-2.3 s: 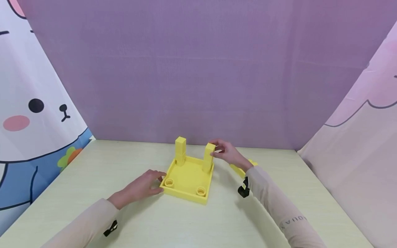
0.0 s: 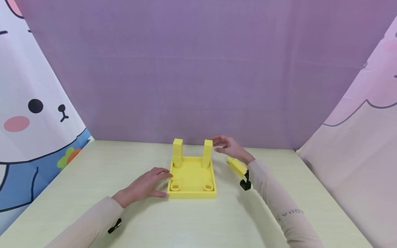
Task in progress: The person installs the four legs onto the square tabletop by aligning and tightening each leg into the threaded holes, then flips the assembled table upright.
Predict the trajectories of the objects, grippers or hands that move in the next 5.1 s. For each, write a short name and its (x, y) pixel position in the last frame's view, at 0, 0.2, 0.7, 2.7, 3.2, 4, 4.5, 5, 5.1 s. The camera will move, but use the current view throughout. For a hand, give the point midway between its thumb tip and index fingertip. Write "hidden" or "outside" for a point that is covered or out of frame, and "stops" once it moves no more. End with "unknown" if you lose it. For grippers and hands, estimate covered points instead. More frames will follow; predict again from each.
right hand: (211, 144) (216, 145) (228, 151) (239, 169) (238, 170) (243, 168) (242, 170) (241, 173) (241, 174)

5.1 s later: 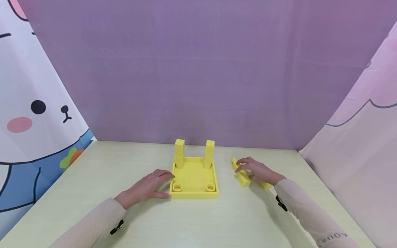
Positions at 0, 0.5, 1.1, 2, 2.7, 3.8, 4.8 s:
yellow threaded table leg: (241, 172) (240, 173) (240, 174) (240, 170) (241, 158) (235, 154) (223, 154)
right hand: (243, 175) (242, 177) (238, 177) (237, 171) (237, 160) (235, 150) (225, 149)

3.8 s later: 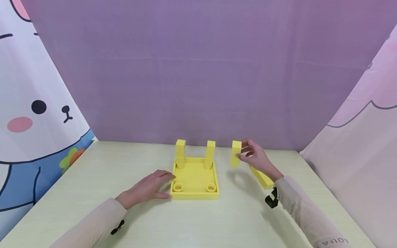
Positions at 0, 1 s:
yellow threaded table leg: (236, 155) (224, 155)
right hand: (236, 151) (226, 149)

